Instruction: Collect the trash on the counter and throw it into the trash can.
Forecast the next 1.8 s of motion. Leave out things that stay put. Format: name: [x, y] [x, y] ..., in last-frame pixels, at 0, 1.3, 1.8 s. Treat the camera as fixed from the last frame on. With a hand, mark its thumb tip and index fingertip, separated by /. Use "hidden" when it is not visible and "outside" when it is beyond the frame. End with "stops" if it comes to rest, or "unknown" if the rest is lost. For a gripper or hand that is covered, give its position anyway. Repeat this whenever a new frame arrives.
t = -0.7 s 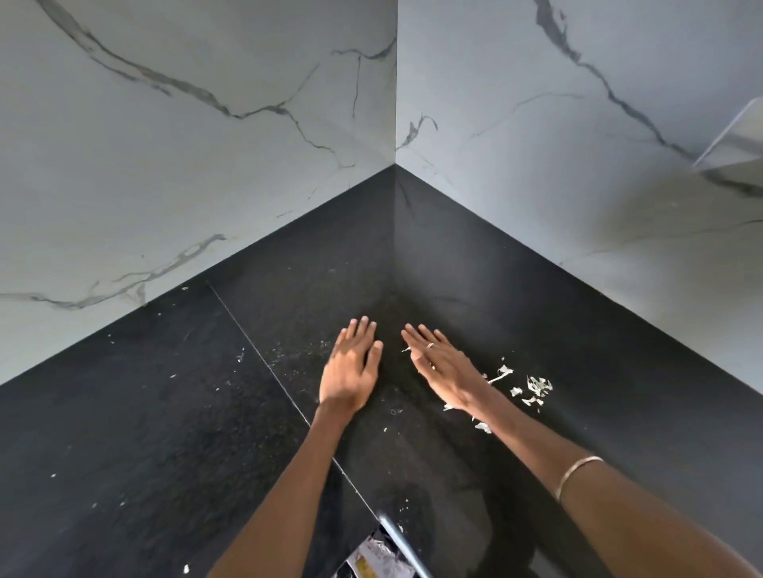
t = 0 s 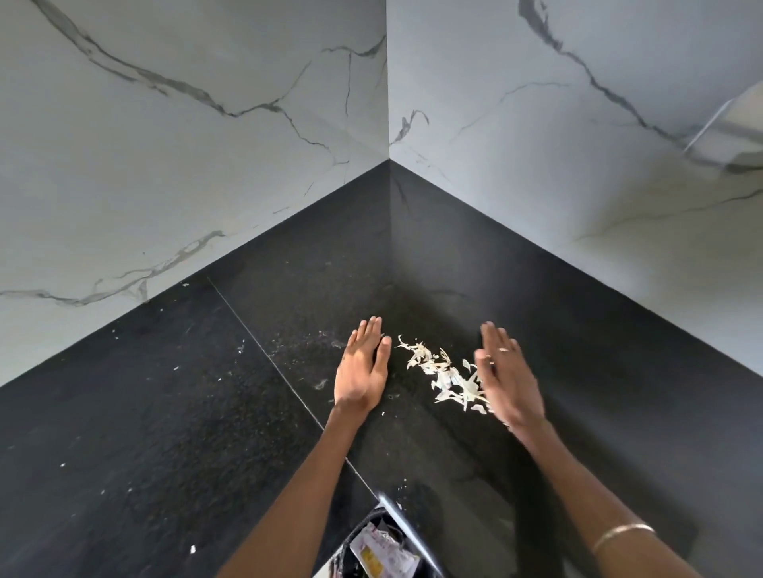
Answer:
pile of pale peel scraps: [448, 377] [423, 457] [446, 461]
left hand: [384, 339]/[377, 320] [390, 423]/[386, 392] [404, 431]/[408, 401]
right hand: [480, 349]/[490, 325] [412, 435]/[392, 406] [491, 452]/[494, 413]

